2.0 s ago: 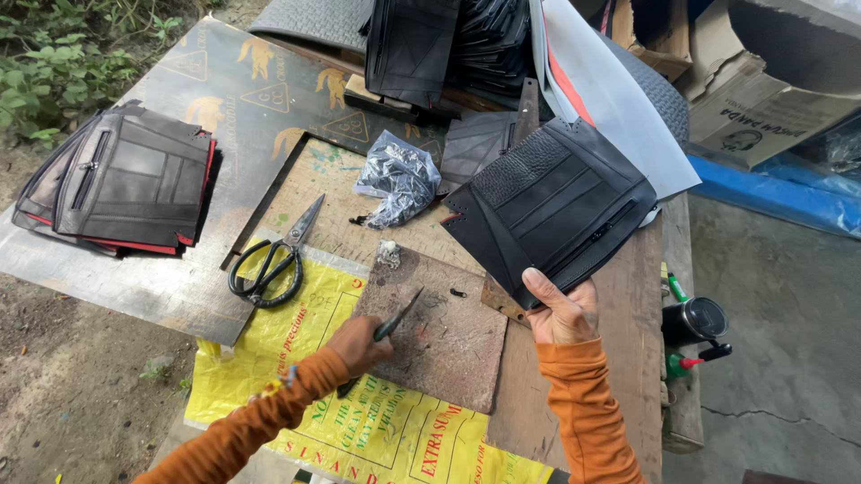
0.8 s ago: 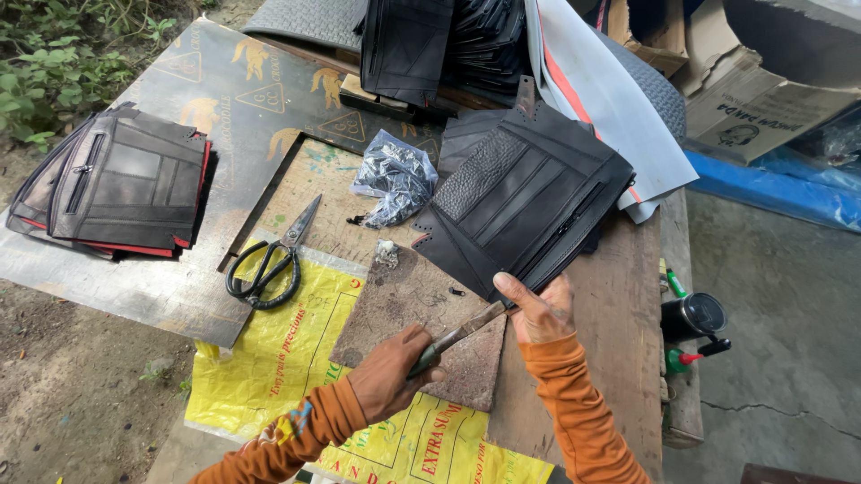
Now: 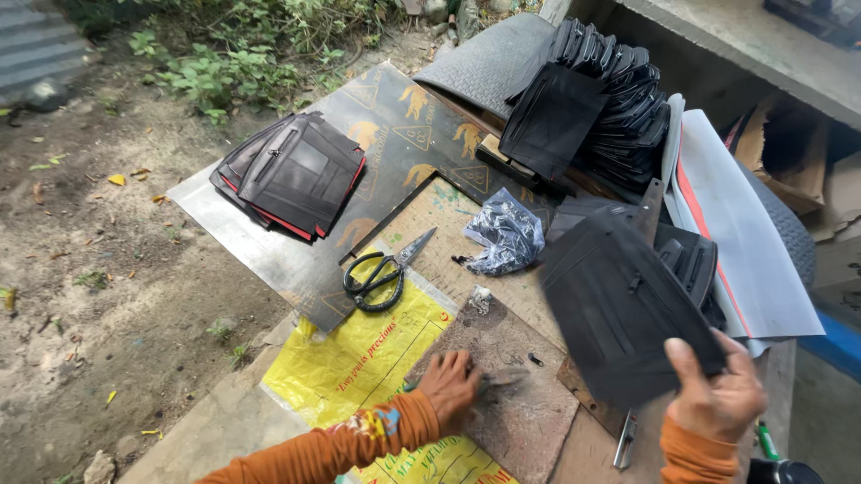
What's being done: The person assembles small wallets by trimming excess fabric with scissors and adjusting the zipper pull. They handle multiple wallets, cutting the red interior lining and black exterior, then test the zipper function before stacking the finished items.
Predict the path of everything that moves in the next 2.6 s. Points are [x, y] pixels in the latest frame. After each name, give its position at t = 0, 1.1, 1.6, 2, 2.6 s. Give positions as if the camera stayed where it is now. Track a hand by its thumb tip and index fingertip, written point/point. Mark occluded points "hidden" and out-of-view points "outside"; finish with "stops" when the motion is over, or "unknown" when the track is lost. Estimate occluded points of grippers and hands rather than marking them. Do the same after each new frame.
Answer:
black zippered wallet: [626, 307] [503, 312] [508, 410] [495, 407] [595, 402]
left hand: [473, 420]/[477, 368] [457, 265]/[468, 257] [488, 347]/[505, 342] [498, 363]/[504, 366] [568, 300]/[568, 302]
right hand: [673, 345]/[695, 333] [590, 298]/[577, 289] [542, 342]/[525, 315] [540, 347]/[534, 341] [638, 440]/[640, 407]

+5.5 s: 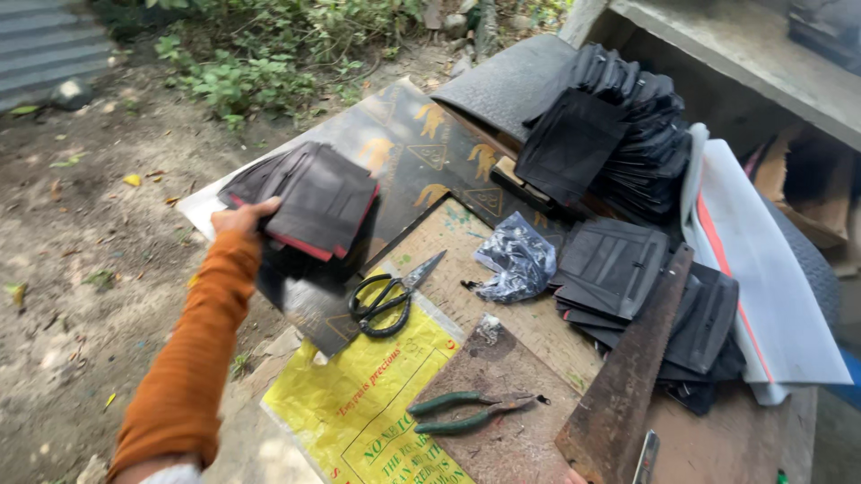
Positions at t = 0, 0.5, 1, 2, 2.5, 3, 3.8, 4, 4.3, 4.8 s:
black wallet with red lining: [320, 199] [318, 233] [312, 232] [323, 240] [326, 242] [327, 224] [391, 327] [392, 325] [396, 324] [415, 312]
stack of black and red wallets: [299, 215] [292, 241] [288, 239] [296, 239] [295, 241] [296, 229] stops
left hand: [271, 202]/[243, 211] [313, 245]/[273, 210] [302, 238]/[259, 197] [307, 235]/[280, 203] [315, 241]/[283, 205] [329, 231]/[324, 194] [427, 318]/[441, 290] [429, 318]/[442, 290] [432, 311]/[451, 282] [443, 278]/[446, 265]
right hand: [570, 448]/[589, 429] [541, 434]/[562, 411] [557, 441]/[570, 417] [564, 451]/[575, 435] [564, 462]/[573, 445] [567, 428]/[570, 411] [482, 290]/[469, 280] [480, 287]/[471, 279] [488, 285]/[482, 274] [567, 415]/[569, 394]

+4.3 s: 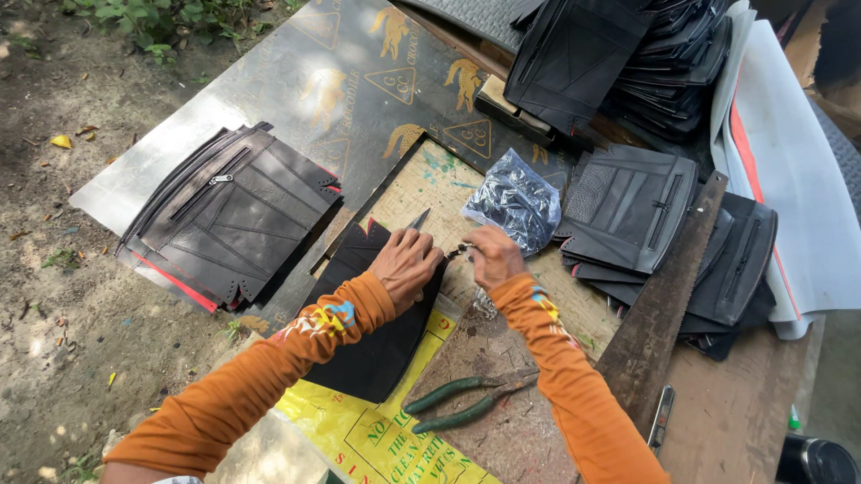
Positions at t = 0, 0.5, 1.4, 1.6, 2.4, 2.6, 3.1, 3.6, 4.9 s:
black-handled scissors: [418, 222] [392, 241] [352, 270] [377, 266] [420, 312] [451, 342] [459, 339] [459, 338] [454, 331]
black wallet with red lining: [370, 323] [378, 324] [477, 293] [572, 277] [601, 398] [590, 406] [606, 417] [607, 415] [608, 426]
left hand: [414, 290]/[431, 256] [417, 272]/[418, 253] [361, 310]/[343, 292] [361, 308]/[346, 292] [392, 358]/[402, 313] [403, 381]/[428, 324] [410, 364]/[448, 316] [405, 360]/[447, 316] [430, 368]/[440, 343]
right hand: [475, 250]/[467, 239] [571, 391]/[572, 365] [571, 313]/[577, 300] [742, 363]/[723, 321] [611, 313]/[607, 303] [615, 316]/[609, 309] [616, 333]/[610, 327] [612, 335]/[606, 333] [605, 344]/[598, 338]

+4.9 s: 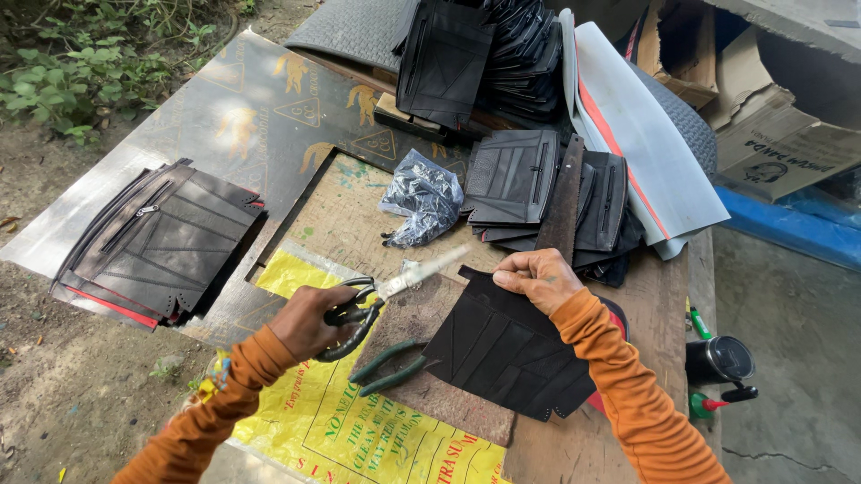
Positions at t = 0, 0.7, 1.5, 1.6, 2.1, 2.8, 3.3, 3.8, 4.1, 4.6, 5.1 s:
black-handled scissors: [374, 296] [429, 246] [376, 333] [368, 346] [372, 347] [374, 346] [375, 346] [375, 343] [372, 343] [378, 281] [307, 298]
black wallet with red lining: [514, 346] [515, 314] [561, 286] [563, 284] [558, 285] [558, 285] [555, 285] [553, 285] [552, 286] [487, 297] [437, 352]
left hand: [354, 328]/[360, 305] [449, 283]/[438, 271] [342, 363]/[362, 307] [330, 381]/[355, 321] [333, 382]/[356, 327] [333, 384]/[356, 326] [333, 381]/[357, 326] [333, 377]/[357, 323] [330, 372]/[351, 328] [403, 319]/[390, 298] [330, 350]/[313, 328]
right hand: [498, 277]/[495, 276] [484, 331]/[469, 321] [528, 299]/[518, 290] [529, 297]/[522, 287] [524, 301]/[515, 293] [520, 304]/[516, 295] [518, 305]/[515, 299] [519, 304]/[514, 298] [516, 305]/[511, 295] [461, 338]/[446, 328] [558, 391]/[545, 361]

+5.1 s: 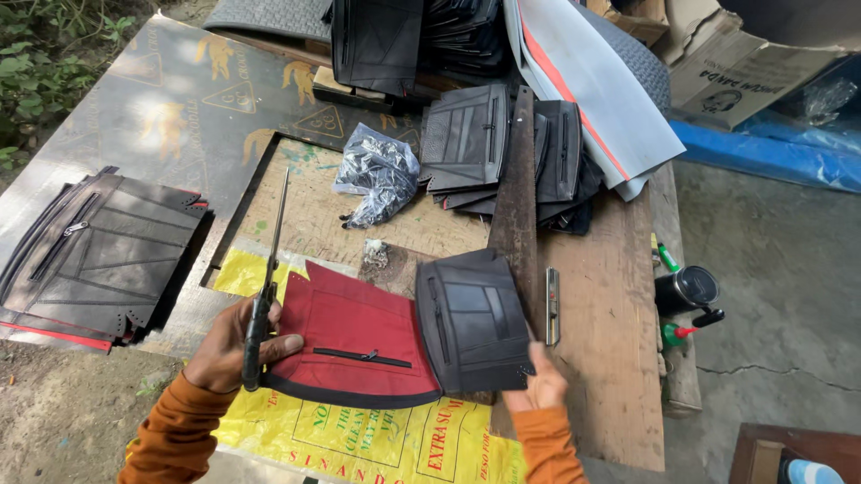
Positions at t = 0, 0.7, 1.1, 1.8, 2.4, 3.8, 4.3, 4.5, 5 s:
black-handled scissors: [266, 296] [274, 300] [341, 302] [392, 280] [335, 315] [359, 267] [312, 254] [303, 253] [301, 324]
black wallet with red lining: [410, 329] [406, 344] [415, 342] [416, 347] [424, 349] [370, 356] [331, 367] [355, 369] [406, 352]
left hand: [299, 345]/[278, 325] [272, 328]/[254, 302] [352, 340]/[343, 308] [405, 319]/[399, 292] [293, 346]/[309, 300] [373, 303]/[372, 292] [309, 288]/[330, 275] [311, 291]/[320, 278] [268, 368]/[275, 317]
right hand: [535, 348]/[522, 321] [504, 310]/[505, 294] [526, 310]/[514, 308] [475, 305]/[451, 283] [471, 292]/[445, 273] [424, 302]/[391, 299] [353, 329]/[359, 287] [382, 303]/[394, 265] [419, 271]/[417, 265]

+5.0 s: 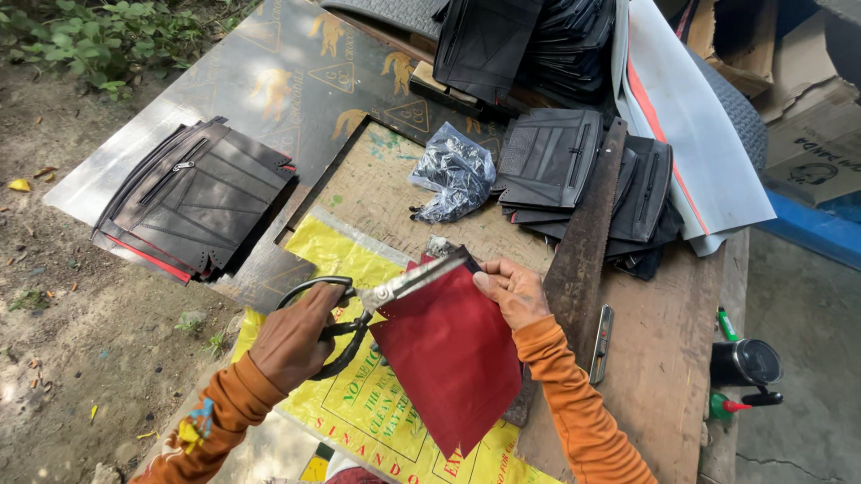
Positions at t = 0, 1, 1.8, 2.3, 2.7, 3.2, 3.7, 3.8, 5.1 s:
black-handled scissors: [363, 304] [388, 313] [388, 310] [389, 310] [389, 311] [388, 311] [342, 257] [329, 254] [291, 307]
black wallet with red lining: [451, 352] [449, 346] [450, 344] [451, 342] [450, 342] [449, 342] [446, 340] [447, 339] [376, 211]
left hand: [326, 338]/[342, 292] [358, 352]/[370, 305] [361, 350]/[373, 301] [361, 349]/[372, 300] [360, 347]/[373, 300] [360, 345]/[371, 302] [337, 294]/[323, 269] [328, 284]/[309, 267] [263, 97]/[252, 83]
right hand: [479, 277]/[476, 270] [482, 275]/[476, 265] [480, 276]/[473, 266] [479, 277]/[472, 267] [477, 276]/[470, 268] [477, 276]/[469, 268] [481, 276]/[473, 268] [480, 277]/[474, 267] [545, 299]/[540, 287]

